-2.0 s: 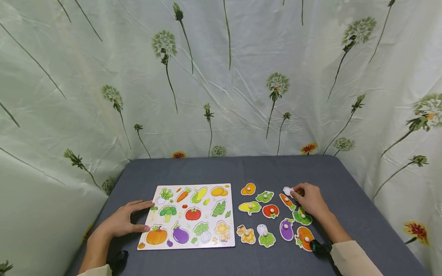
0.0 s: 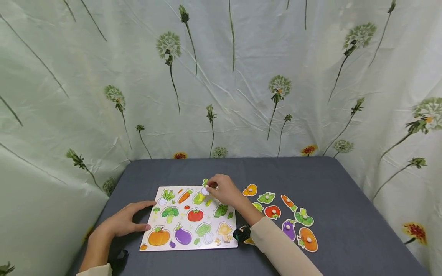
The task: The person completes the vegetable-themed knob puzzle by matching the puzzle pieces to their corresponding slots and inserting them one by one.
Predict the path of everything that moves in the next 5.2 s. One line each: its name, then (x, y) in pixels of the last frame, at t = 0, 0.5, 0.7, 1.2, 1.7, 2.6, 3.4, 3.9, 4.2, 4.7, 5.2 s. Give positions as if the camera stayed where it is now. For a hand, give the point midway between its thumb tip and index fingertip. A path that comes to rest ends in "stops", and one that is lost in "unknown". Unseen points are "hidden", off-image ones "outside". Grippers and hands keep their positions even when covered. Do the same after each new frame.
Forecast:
white radish puzzle piece with green leaves: (206, 187) (186, 192) (179, 193) (169, 197) stops
right hand: (203, 189) (183, 194) (177, 196) (167, 198) (163, 200) (161, 200) (161, 199) (165, 199) (181, 195) (215, 188) (246, 182)

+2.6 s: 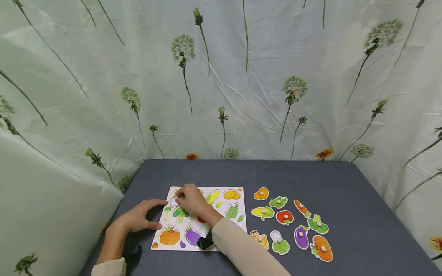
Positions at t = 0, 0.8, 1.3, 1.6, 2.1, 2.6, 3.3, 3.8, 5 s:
right hand: (173, 200) (172, 198) (176, 199) (191, 196) (225, 190) (258, 185) (294, 191) (299, 203) (300, 203)

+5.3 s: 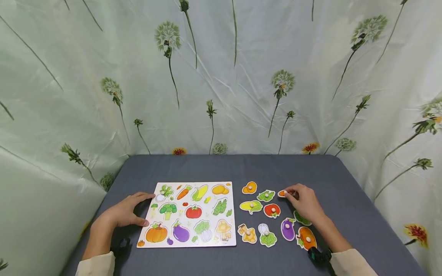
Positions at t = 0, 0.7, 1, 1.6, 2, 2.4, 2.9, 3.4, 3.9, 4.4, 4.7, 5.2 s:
orange carrot puzzle piece: (286, 193) (265, 183) (258, 180) (235, 177) (223, 176) (211, 179) (199, 182) (190, 187) (186, 189) (184, 193) stops
right hand: (284, 196) (261, 186) (254, 183) (232, 180) (219, 179) (207, 181) (194, 185) (187, 188) (181, 190) (180, 194) stops

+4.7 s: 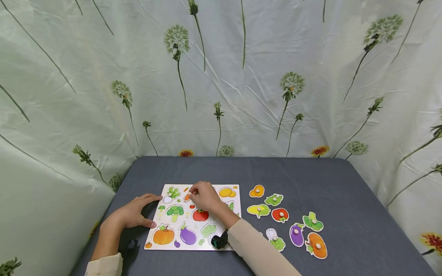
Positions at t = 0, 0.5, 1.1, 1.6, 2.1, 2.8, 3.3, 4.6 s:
right hand: (186, 196) (186, 197) (192, 194) (207, 189) (230, 191) (253, 203) (257, 210) (256, 212)

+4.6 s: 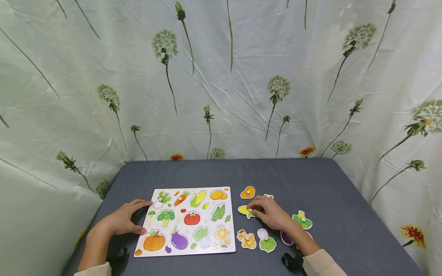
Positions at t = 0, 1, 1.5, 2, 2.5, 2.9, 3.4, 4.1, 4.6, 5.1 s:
yellow corn puzzle piece: (248, 211) (247, 198) (238, 194) (227, 192) (215, 193) (207, 195) (201, 197) (198, 199) stops
right hand: (247, 212) (246, 200) (236, 196) (225, 193) (212, 195) (206, 196) (200, 198) (196, 200) (195, 200) (205, 195)

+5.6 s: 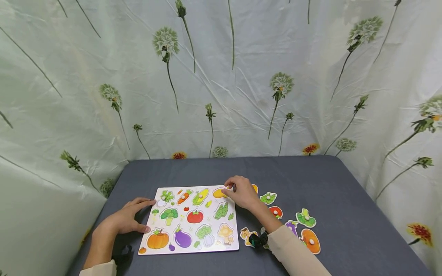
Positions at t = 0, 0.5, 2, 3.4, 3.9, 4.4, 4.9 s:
golden potato puzzle piece: (253, 189) hidden (252, 190) (238, 183) (228, 183) (221, 190) (221, 193)
right hand: (221, 190) (235, 188) (250, 192) (236, 184) (226, 186) (219, 191) (217, 193)

